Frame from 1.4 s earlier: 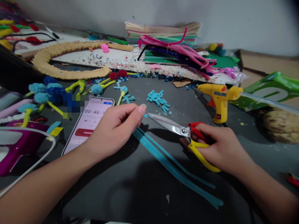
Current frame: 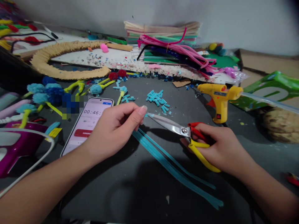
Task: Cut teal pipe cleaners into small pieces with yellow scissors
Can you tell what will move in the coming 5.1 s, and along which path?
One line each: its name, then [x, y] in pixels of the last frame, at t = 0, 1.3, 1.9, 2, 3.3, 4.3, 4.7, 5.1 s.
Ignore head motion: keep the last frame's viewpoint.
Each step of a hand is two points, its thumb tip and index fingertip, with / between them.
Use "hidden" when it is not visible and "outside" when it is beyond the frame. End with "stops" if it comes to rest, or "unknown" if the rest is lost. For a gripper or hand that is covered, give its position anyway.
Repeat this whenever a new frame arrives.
scissors with yellow and red handles: [185, 131] [185, 131] [185, 131] [185, 131] [195, 121] [193, 122] [187, 127] [186, 129]
short teal pipe cleaner piece: hidden hidden hidden hidden hidden [149, 106] [148, 111] [150, 112]
left hand: [146, 110]/[139, 126] [147, 112]/[141, 124] [146, 113]/[142, 124] [146, 113]/[142, 124] [148, 115]/[151, 113] [147, 108]/[149, 106] [143, 112]/[143, 115] [144, 114]/[145, 115]
right hand: [190, 142]/[198, 143] [190, 142]/[196, 143] [193, 144]/[197, 144] [193, 144]/[198, 144] [188, 132]/[205, 138] [188, 135]/[200, 136] [186, 139]/[197, 139] [190, 139]/[195, 139]

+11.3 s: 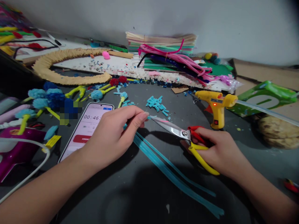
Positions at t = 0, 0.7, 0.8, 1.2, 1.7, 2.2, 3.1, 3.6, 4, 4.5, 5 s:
scissors with yellow and red handles: [185, 134] [185, 135] [185, 135] [186, 132] [184, 135] [185, 134] [185, 134] [185, 133] [195, 127] [202, 126] [200, 128]
left hand: [145, 117]/[144, 125] [144, 115]/[141, 129] [145, 115]/[141, 128] [145, 113]/[141, 129] [145, 113]/[141, 129] [144, 113]/[141, 130] [145, 113]/[142, 129] [144, 112]/[141, 127] [134, 106]/[135, 103] [155, 107]/[156, 106] [154, 105]/[154, 104]
right hand: [187, 144]/[196, 147] [187, 146]/[195, 147] [188, 146]/[195, 146] [186, 144]/[196, 146] [186, 146]/[195, 146] [184, 145]/[195, 147] [185, 145]/[196, 147] [187, 143]/[197, 147] [188, 139]/[203, 143] [196, 138]/[208, 142] [195, 138]/[208, 143]

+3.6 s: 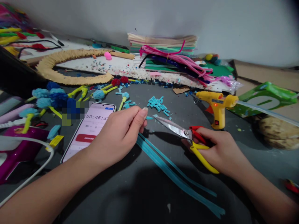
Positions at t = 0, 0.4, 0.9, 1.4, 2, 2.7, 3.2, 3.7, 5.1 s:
scissors with yellow and red handles: [186, 133] [196, 128] [203, 126] [201, 128] [195, 129] [186, 133] [184, 134] [187, 133] [184, 133]
short teal pipe cleaner piece: hidden hidden hidden [163, 100] [158, 108] [150, 121] [149, 120] stops
left hand: [146, 112]/[143, 126] [136, 106]/[137, 102] [157, 107]/[158, 106] [156, 105]/[155, 104] [150, 116]/[152, 116] [147, 120]/[144, 126] [146, 119]/[143, 124] stops
right hand: [188, 143]/[198, 147] [189, 139]/[204, 143] [197, 137]/[209, 142] [196, 138]/[209, 143] [195, 141]/[203, 142] [191, 144]/[194, 142] [191, 145]/[197, 147] stops

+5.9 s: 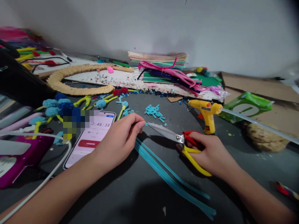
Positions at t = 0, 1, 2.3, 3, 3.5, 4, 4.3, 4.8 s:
left hand: [144, 124]/[143, 128] [145, 123]/[143, 129] [144, 122]/[142, 131] [145, 122]/[139, 133] stops

